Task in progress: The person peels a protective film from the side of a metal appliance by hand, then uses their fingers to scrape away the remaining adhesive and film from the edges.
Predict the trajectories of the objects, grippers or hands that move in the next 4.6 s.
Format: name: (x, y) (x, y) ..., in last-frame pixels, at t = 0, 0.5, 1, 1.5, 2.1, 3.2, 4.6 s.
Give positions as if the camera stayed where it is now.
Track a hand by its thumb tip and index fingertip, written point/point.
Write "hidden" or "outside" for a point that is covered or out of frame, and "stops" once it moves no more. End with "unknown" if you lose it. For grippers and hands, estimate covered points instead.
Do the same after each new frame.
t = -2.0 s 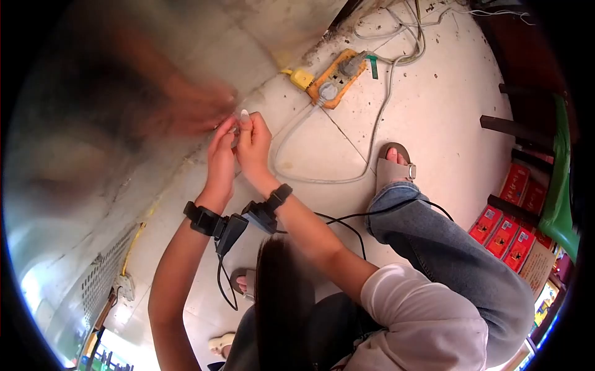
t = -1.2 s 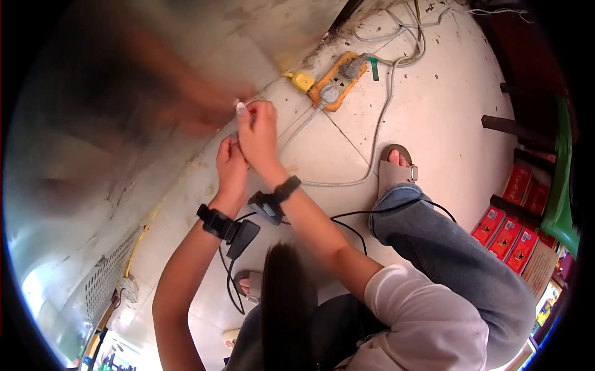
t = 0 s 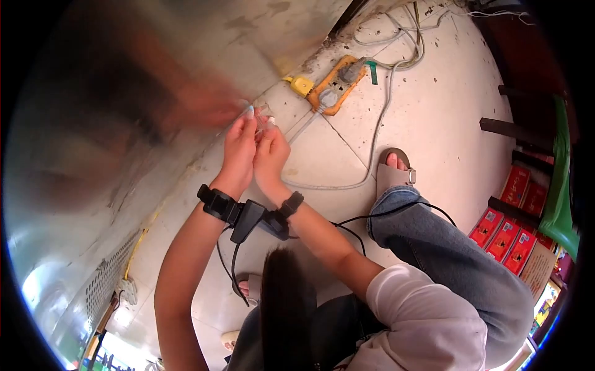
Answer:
clear plastic film scrap: (260, 121) (257, 117) (248, 120) (274, 124) (236, 181) (189, 183) hidden
left hand: (251, 116)/(263, 113) (249, 128)/(254, 124) (241, 130)/(244, 121) (262, 128)/(273, 126) (230, 182)/(240, 178) (175, 215)/(180, 211) (140, 221)/(151, 216)
right hand: (270, 126)/(260, 137) (265, 102)/(263, 104) (265, 106)/(257, 119) (283, 129)/(277, 119) (240, 182)/(234, 183) (192, 191)/(197, 194) (212, 208)/(206, 201)

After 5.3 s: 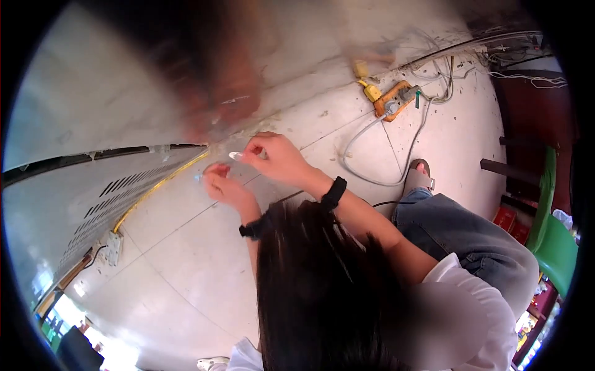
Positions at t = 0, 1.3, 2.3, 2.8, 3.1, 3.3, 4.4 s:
clear plastic film strip: hidden hidden (231, 140) (247, 130) (248, 130) (257, 128) (259, 130)
left hand: (210, 172)/(218, 166) (223, 150)/(229, 151) (214, 163)/(217, 152) (235, 142)/(239, 146) (240, 136)/(242, 139) (242, 136)/(243, 138) (254, 140)/(248, 142)
right hand: (242, 156)/(249, 155) (268, 142)/(267, 144) (257, 124)/(238, 128) (256, 128)/(240, 133) (278, 138)/(262, 141) (276, 121)/(263, 122) (287, 136)/(272, 138)

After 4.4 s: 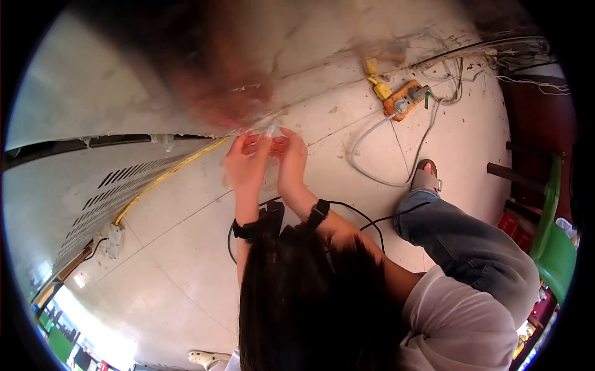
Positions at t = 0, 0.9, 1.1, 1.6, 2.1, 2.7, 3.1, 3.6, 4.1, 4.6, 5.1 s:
clear plastic film strip: (267, 124) (274, 117) (276, 117) (275, 117) (277, 121) (271, 118) (254, 123) (253, 130) (245, 128) (251, 130) (247, 133)
left hand: (262, 135)/(255, 136) (260, 128)/(259, 137) (261, 129)/(260, 139) (259, 130)/(262, 140) (260, 132)/(264, 137) (257, 130)/(260, 137) (254, 133)/(255, 137) (255, 138)/(250, 135) (242, 131)/(249, 133) (242, 135)/(248, 136) (240, 138)/(246, 139)
right hand: (296, 132)/(279, 133) (289, 111)/(278, 121) (289, 111)/(278, 124) (288, 115)/(274, 128) (305, 125)/(290, 125) (292, 108)/(280, 109) (269, 122)/(257, 126) (285, 130)/(267, 135) (304, 131)/(287, 134) (261, 125)/(252, 131) (258, 128)/(257, 134)

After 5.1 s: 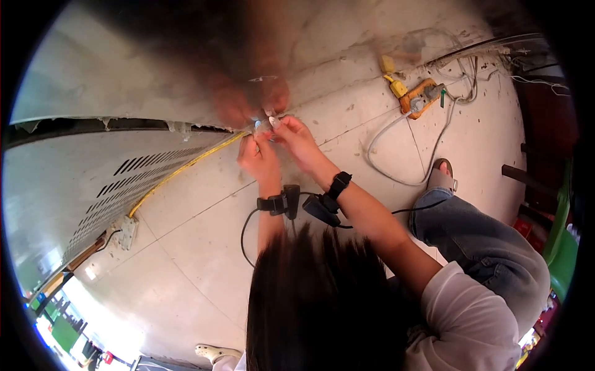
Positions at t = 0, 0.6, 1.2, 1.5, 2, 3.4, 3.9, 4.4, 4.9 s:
clear plastic film strip: (264, 128) (268, 133) (260, 132) (251, 136) (246, 143) (250, 148) (253, 149) (259, 151) (263, 142)
left hand: (257, 133)/(263, 134) (256, 135)/(263, 139) (256, 138)/(264, 144) (257, 141)/(263, 145) (259, 142)/(267, 147) (261, 149)/(266, 154) (262, 150)/(266, 155) (262, 158)/(269, 156) (256, 144)/(242, 145)
right hand: (275, 123)/(274, 129) (282, 128)/(272, 129) (268, 128)/(259, 136) (259, 129)/(248, 134) (253, 131)/(244, 137) (245, 139)/(239, 148) (246, 139)/(242, 150) (261, 133)/(255, 148) (266, 135)/(259, 149)

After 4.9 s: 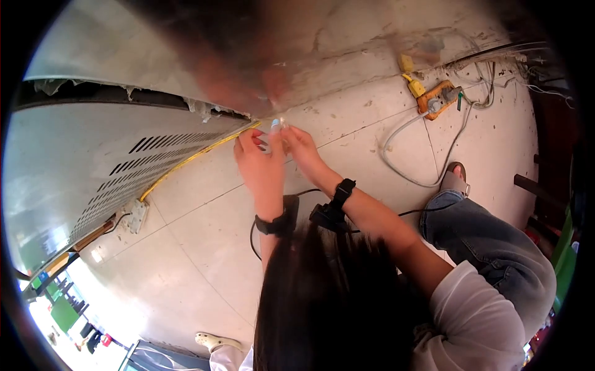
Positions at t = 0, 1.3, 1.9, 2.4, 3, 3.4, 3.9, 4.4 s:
clear plastic film scrap: hidden (270, 123) (269, 126) (267, 128) (278, 135) hidden hidden hidden
left hand: (273, 133)/(259, 133) (261, 120)/(259, 131) (259, 125)/(263, 131) (259, 127)/(270, 135) (259, 129)/(270, 132) (261, 169)/(269, 172) (237, 158)/(236, 147) (230, 158)/(229, 147)
right hand: (284, 125)/(276, 139) (287, 113)/(266, 113) (288, 117)/(278, 129) (282, 121)/(276, 124) (269, 122)/(260, 125) (268, 125)/(260, 129) (293, 118)/(269, 126) (280, 116)/(266, 121)

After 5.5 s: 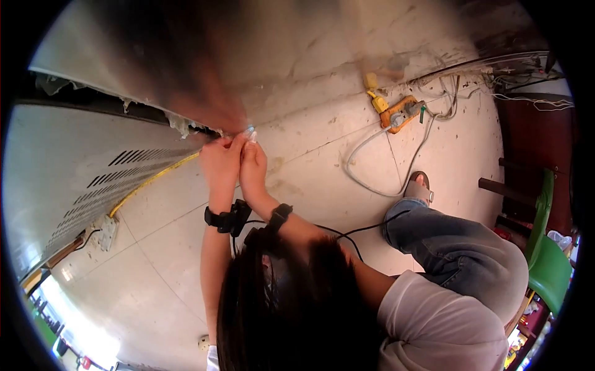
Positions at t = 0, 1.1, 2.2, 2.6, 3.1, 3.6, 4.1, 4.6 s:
clear plastic film scrap: (234, 135) (241, 138) (237, 147) (238, 151) (223, 137) (223, 146) hidden hidden
left hand: (243, 135)/(235, 148) (234, 142)/(234, 152) (224, 150)/(224, 154) (226, 151)/(228, 156) (199, 187)/(210, 187) (185, 201)/(199, 195) (236, 156)/(219, 147) (231, 139)/(224, 139)
right hand: (251, 141)/(240, 151) (256, 126)/(245, 135) (248, 144)/(238, 152) (252, 145)/(240, 144) (226, 146)/(232, 150) (222, 155)/(226, 155) (282, 145)/(274, 144) (308, 143)/(289, 145)

